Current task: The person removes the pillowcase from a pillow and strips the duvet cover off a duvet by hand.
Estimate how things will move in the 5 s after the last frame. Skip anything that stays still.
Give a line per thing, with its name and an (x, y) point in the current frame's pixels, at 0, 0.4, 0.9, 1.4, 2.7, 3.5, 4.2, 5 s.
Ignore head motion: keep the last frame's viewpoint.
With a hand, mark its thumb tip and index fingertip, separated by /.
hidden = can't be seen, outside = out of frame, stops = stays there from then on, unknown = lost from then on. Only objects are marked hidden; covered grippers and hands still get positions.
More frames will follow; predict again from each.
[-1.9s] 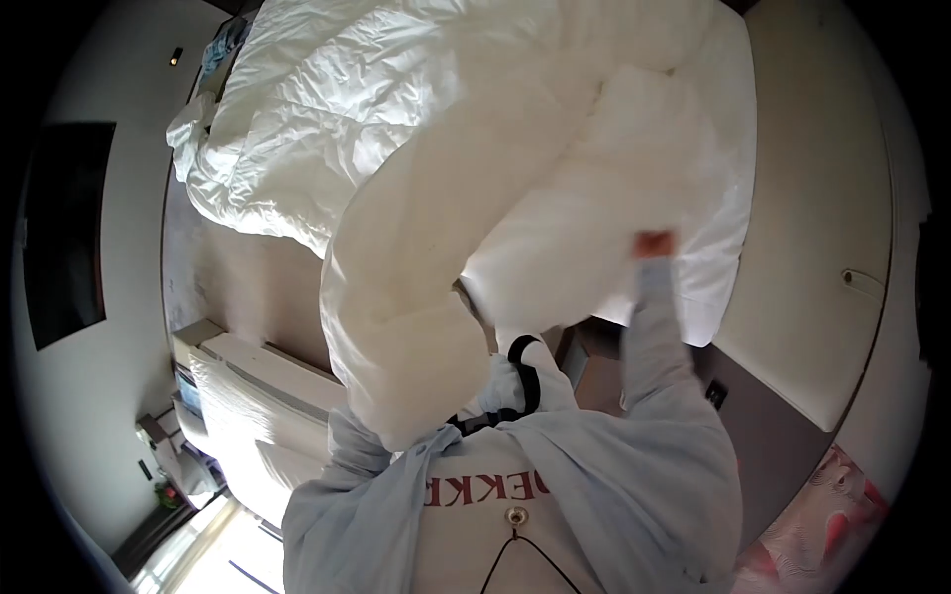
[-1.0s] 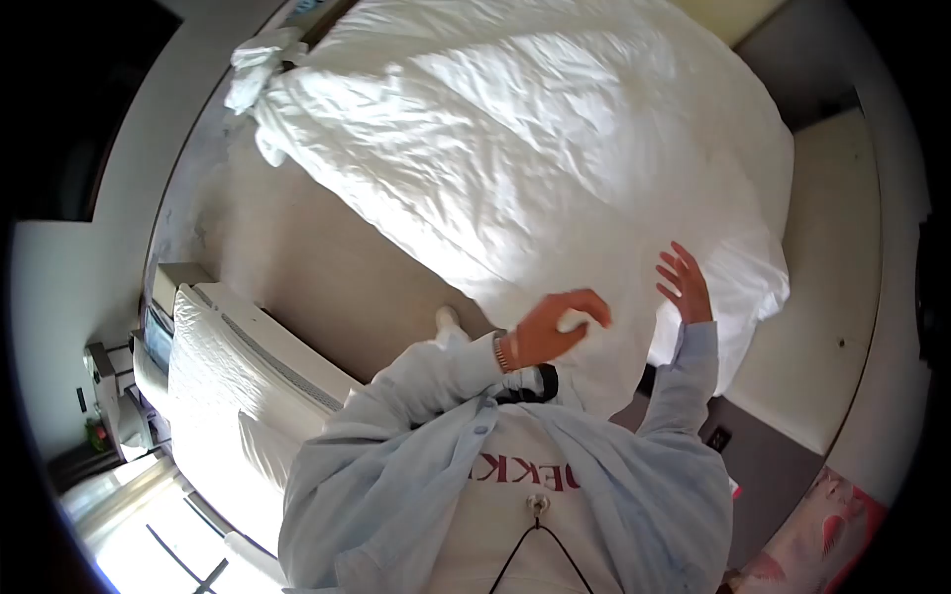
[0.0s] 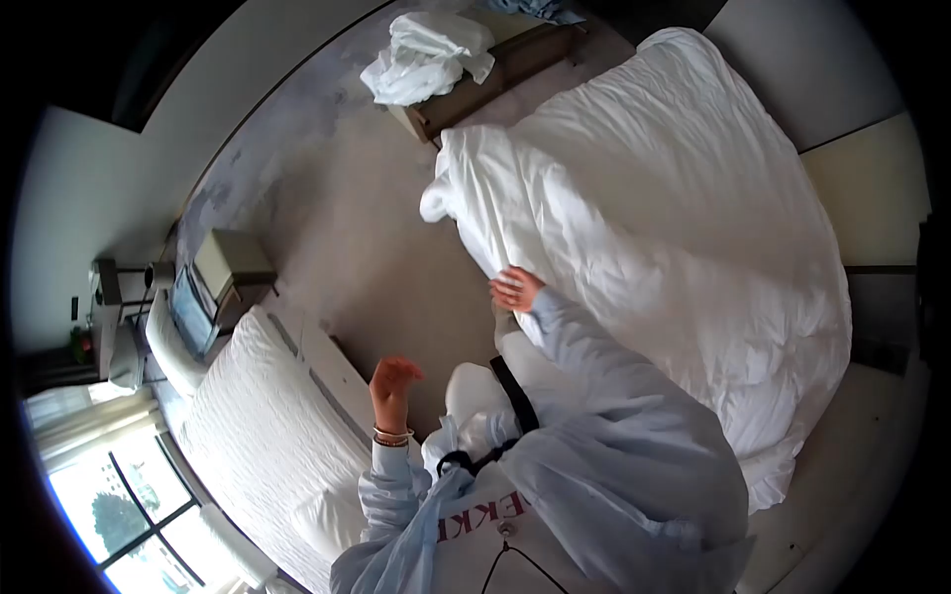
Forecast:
white quilted duvet: (661, 238) (634, 243) (627, 250) (606, 308) (592, 309) (641, 314) (645, 406) (760, 320)
left hand: (408, 371)/(407, 365) (416, 237)/(421, 229) (475, 330)/(509, 300) (434, 415)/(448, 402) (443, 397)/(460, 388) (475, 463)/(529, 447) (600, 478)/(623, 482) outside/(692, 583)
right hand: (509, 265)/(499, 277) (554, 247)/(544, 239) (557, 392)/(559, 364) (535, 473)/(532, 445) (549, 502)/(560, 467) (586, 517)/(605, 496) (456, 407)/(507, 403) outside

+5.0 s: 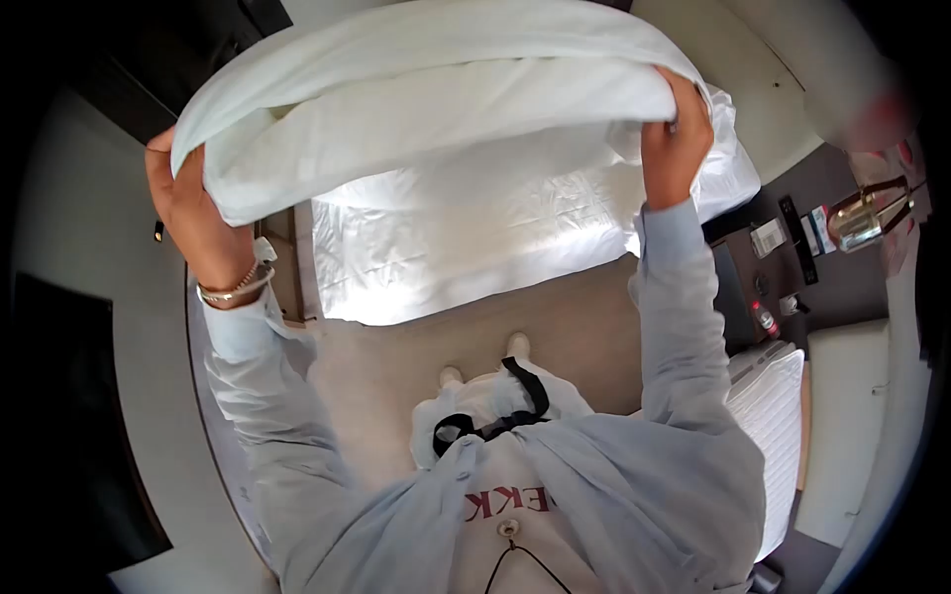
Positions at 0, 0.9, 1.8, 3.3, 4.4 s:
white quilted duvet: (446, 82) (390, 280) (464, 247) (488, 155) (488, 155)
left hand: (203, 145)/(213, 122) (263, 407)/(250, 387) (334, 408)/(327, 397) (197, 323)/(194, 328) (247, 79)/(248, 80)
right hand: (653, 108)/(649, 69) (557, 315)/(551, 304) (532, 378)/(533, 373) (268, 267)/(271, 265) (313, 78)/(314, 78)

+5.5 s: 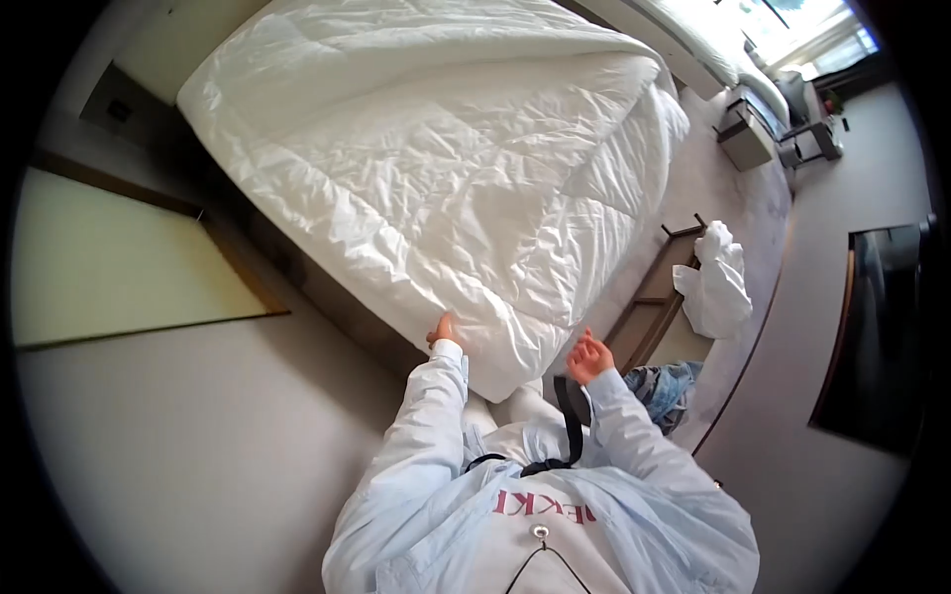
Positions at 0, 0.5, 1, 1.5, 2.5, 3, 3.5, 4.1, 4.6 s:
white quilted duvet: (453, 148) (433, 178) (336, 186) (396, 160) (347, 194) (374, 172) (430, 159) (430, 159) (513, 169)
left hand: (447, 312)/(440, 330) (420, 305)/(446, 292) (197, 444)/(189, 395) (368, 377)/(374, 372) (283, 420)/(284, 414) (325, 402)/(329, 392) (364, 425)/(369, 421) (564, 299)/(547, 278) (575, 300)/(567, 260)
right hand: (586, 339)/(589, 330) (489, 332)/(510, 309) (279, 333)/(277, 309) (479, 334)/(476, 324) (480, 277)/(466, 277) (479, 269)/(493, 281) (521, 318)/(525, 316) (599, 254)/(621, 228) (596, 244)/(610, 212)

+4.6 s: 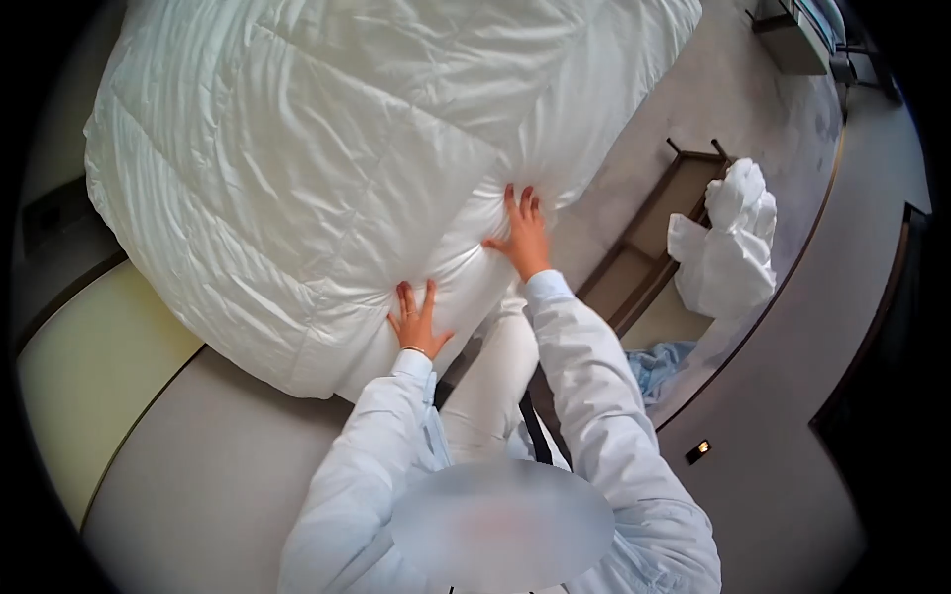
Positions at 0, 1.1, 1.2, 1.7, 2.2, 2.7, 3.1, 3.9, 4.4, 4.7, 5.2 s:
white quilted duvet: (364, 134) outside outside outside outside outside outside (314, 30) stops
left hand: (449, 334)/(430, 284) (474, 108)/(469, 104) (496, 106)/(485, 97) (572, 50)/(568, 54) (603, 51)/(601, 56) (648, 0)/(639, 2) (669, 16)/(667, 16) unknown
right hand: (488, 244)/(513, 187) outside unknown

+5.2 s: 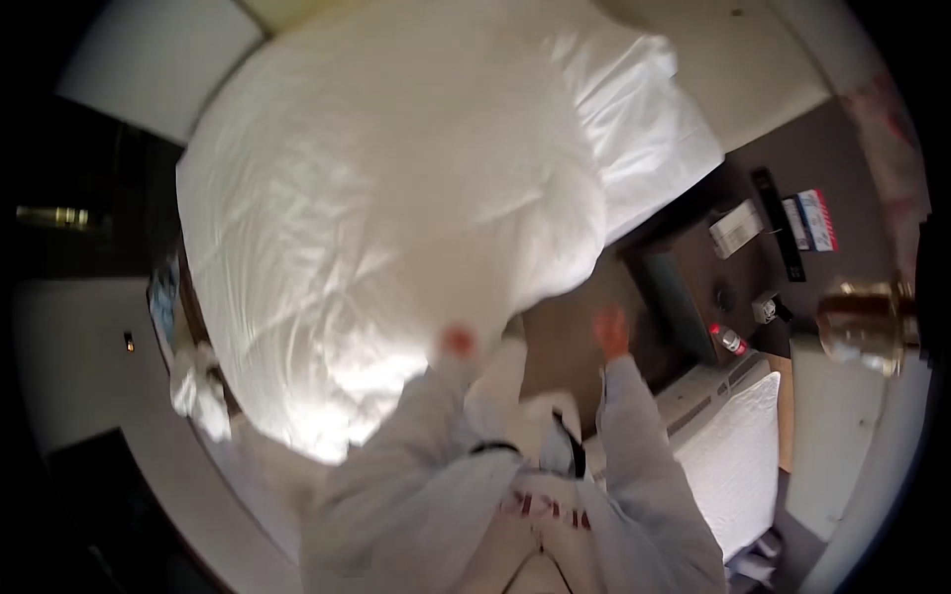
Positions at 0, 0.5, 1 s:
white quilted duvet: (394, 193) (429, 245) (424, 244)
left hand: (451, 329)/(449, 323) (464, 316)/(460, 315) (651, 309)/(606, 280)
right hand: (598, 316)/(601, 297) (571, 239)/(589, 225) (613, 227)/(606, 226)

